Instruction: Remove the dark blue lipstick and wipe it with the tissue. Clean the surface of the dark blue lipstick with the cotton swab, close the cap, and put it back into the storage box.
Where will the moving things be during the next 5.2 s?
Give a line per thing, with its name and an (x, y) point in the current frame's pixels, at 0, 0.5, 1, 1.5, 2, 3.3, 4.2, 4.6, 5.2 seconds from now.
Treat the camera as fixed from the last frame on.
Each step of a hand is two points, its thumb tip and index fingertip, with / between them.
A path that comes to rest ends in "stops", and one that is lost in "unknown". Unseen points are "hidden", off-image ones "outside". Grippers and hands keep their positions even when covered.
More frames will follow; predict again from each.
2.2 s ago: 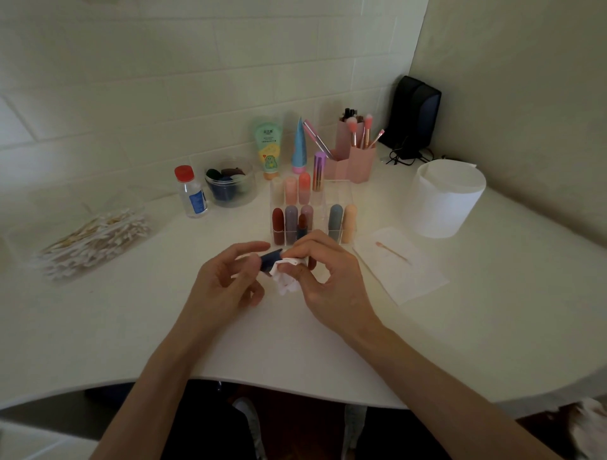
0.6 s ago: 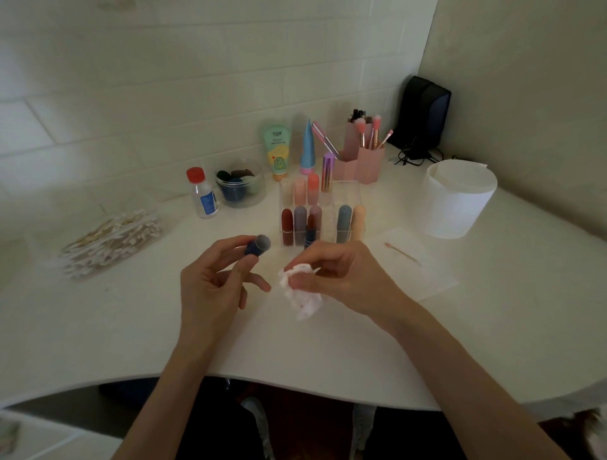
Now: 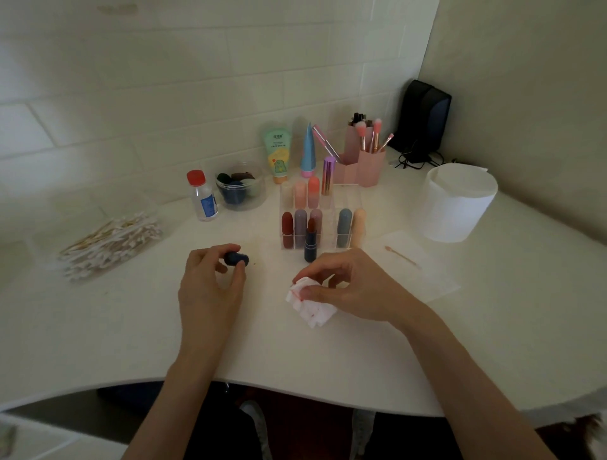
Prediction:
dark blue lipstick: (310, 244) (310, 244) (310, 244) (310, 244) (310, 244) (292, 235) (298, 244) stops
crumpled stained white tissue: (311, 303) (312, 295) (306, 300) (326, 276) stops
cotton swab: (402, 256) (402, 256) (402, 256) (402, 256) hidden (351, 226) (317, 250) (314, 251) (312, 251)
left hand: (239, 264)/(238, 246) (238, 265)/(239, 243) (239, 260)/(236, 235) (302, 250)/(297, 238) (320, 257)/(302, 238) (295, 248)/(311, 248) (307, 267)/(316, 259) (302, 264)/(307, 252) (304, 263)/(312, 256)
right hand: (302, 286)/(295, 278) (304, 281)/(301, 267) (299, 281)/(296, 271) (319, 261)/(319, 262) (397, 244)/(395, 234) (359, 222)/(353, 223) (326, 250)/(321, 246) (323, 252)/(316, 249) (321, 254)/(311, 247)

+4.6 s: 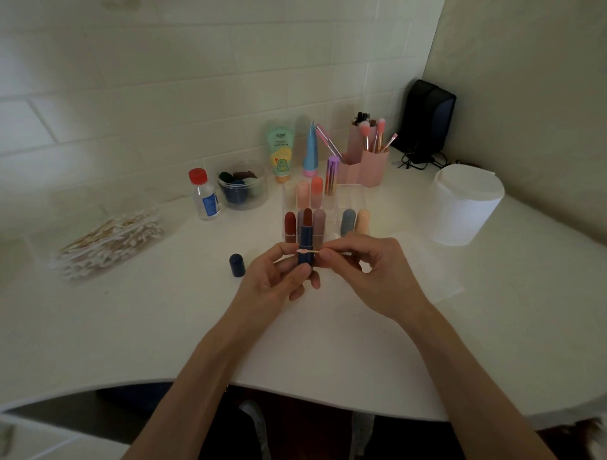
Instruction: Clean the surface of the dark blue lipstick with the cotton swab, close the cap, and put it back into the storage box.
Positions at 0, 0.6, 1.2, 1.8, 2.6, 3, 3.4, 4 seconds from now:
left hand: (305, 264)/(310, 253) (307, 264)/(315, 257) (305, 260)/(315, 254) (299, 262)/(307, 252) (294, 259)/(299, 243) (303, 266)/(295, 254) (293, 252)/(300, 245) (293, 254)/(305, 249)

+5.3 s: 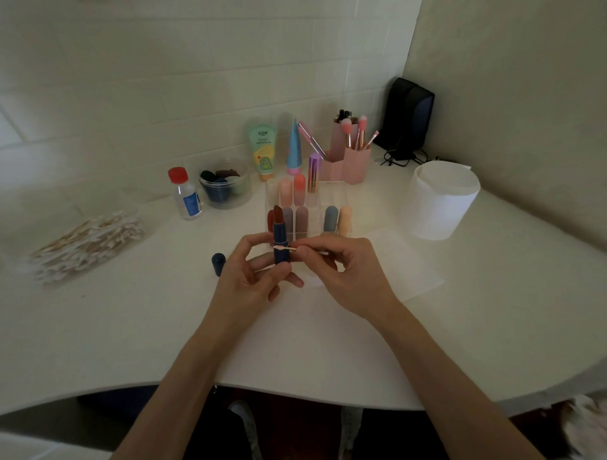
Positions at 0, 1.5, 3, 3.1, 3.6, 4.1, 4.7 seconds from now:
dark blue lipstick cap: (219, 264) (219, 264) (219, 264) (219, 264) (218, 252) (246, 248) (252, 255)
dark blue lipstick: (281, 242) (256, 240) (283, 247) stops
cotton swab: (294, 248) (321, 227) (357, 218) (364, 215) (358, 215) (290, 250) (283, 257)
left hand: (286, 263)/(282, 239) (268, 251)/(268, 235) (292, 265)/(272, 247) (290, 262)/(268, 248) (233, 250)/(229, 252) (248, 243)/(257, 244) (252, 255)/(263, 252)
right hand: (306, 251)/(296, 242) (330, 228)/(322, 227) (355, 215)/(346, 210) (363, 211)/(353, 209) (358, 212)/(347, 212) (302, 251)/(300, 244) (293, 259)/(292, 249)

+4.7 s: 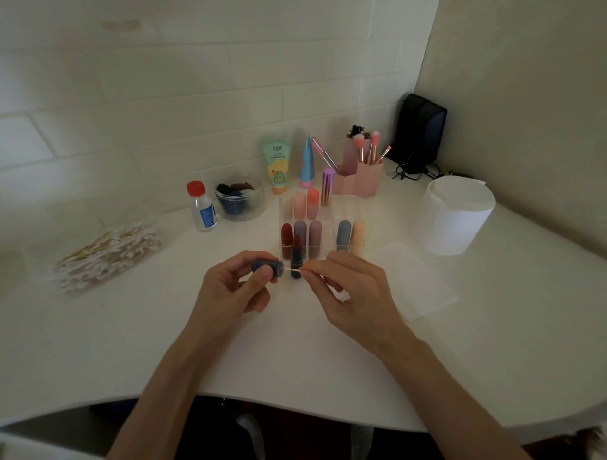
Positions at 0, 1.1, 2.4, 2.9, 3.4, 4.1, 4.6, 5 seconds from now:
dark blue lipstick cap: (267, 268) (270, 270) (270, 268) (275, 256) (269, 246) (262, 264) (259, 273) (253, 274)
dark blue lipstick: (297, 260) (297, 260) (297, 260) (297, 260) (297, 260) (297, 260) (290, 267) (282, 264)
cotton swab: (297, 270) (299, 267) (299, 267) (372, 239) (398, 261) stops
left hand: (267, 268)/(277, 265) (272, 275)/(279, 265) (274, 274)/(276, 261) (271, 257)/(273, 255) (268, 249)/(273, 241) (286, 268)/(277, 239) (284, 267)/(288, 247) (280, 267)/(283, 251)
right hand: (307, 273)/(306, 263) (307, 268)/(308, 261) (307, 269)/(305, 271) (374, 241)/(373, 236) (400, 257)/(396, 251) (288, 272)/(309, 267) (285, 275)/(293, 274) (279, 280)/(287, 268)

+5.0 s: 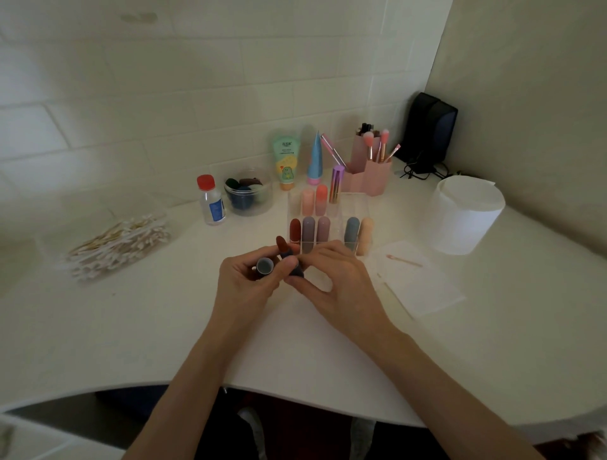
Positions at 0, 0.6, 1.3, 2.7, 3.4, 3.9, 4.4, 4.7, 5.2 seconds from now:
dark blue lipstick cap: (263, 267) (257, 265) (248, 266) (259, 268) (271, 264) (283, 258) (286, 256) (308, 225) (339, 217)
dark blue lipstick: (290, 259) (288, 255) (282, 255) (289, 259) (308, 256) (310, 260) (314, 259) (330, 236) (340, 233)
left hand: (289, 261)/(292, 246) (280, 252)/(284, 240) (274, 250)/(283, 241) (288, 258)/(292, 249) (290, 257)/(296, 241) (294, 262)/(292, 252) (301, 261)/(298, 243) (322, 233)/(303, 205) (342, 227)/(339, 205)
right hand: (287, 274)/(295, 263) (293, 270)/(289, 253) (293, 266)/(283, 251) (296, 271)/(294, 249) (314, 262)/(316, 242) (307, 265)/(311, 246) (309, 264)/(313, 243) (330, 251)/(334, 222) (365, 248)/(359, 244)

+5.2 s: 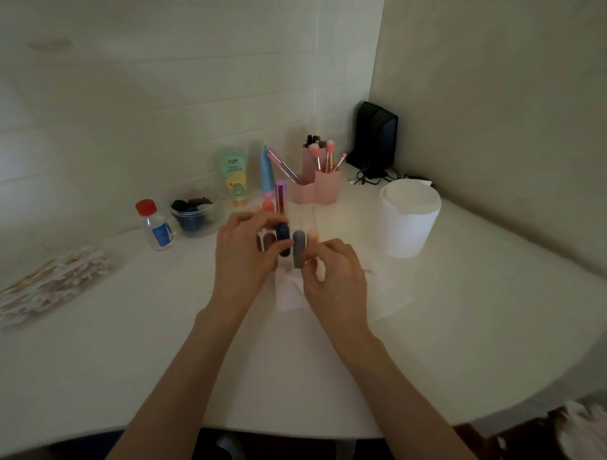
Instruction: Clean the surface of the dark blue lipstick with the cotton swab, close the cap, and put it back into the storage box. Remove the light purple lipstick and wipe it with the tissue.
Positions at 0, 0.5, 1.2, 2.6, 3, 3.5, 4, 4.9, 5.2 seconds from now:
crumpled stained white tissue: (291, 289) (291, 289) (291, 289) (291, 289) (291, 289) (291, 289) (291, 289) (292, 276) (288, 292)
light purple lipstick: (269, 248) (269, 248) (274, 266) (253, 274) (247, 273) (234, 269) (219, 265) (240, 268) (230, 270)
light purple lipstick cap: (268, 239) (268, 239) (255, 255) hidden hidden hidden hidden hidden hidden
left hand: (288, 241)/(282, 220) (289, 254)/(281, 223) (262, 257)/(257, 245) (236, 270)/(240, 258) (227, 269)/(236, 257) (223, 269)/(234, 257) (238, 278)/(244, 273) (241, 279)/(254, 282) (236, 277)/(255, 280)
right hand: (312, 260)/(306, 257) (313, 263)/(309, 258) (263, 270)/(267, 261) (248, 287)/(261, 270) (245, 285)/(256, 272) (248, 281)/(248, 281) (311, 234)/(298, 254) (296, 266)/(298, 260) (274, 287)/(290, 288)

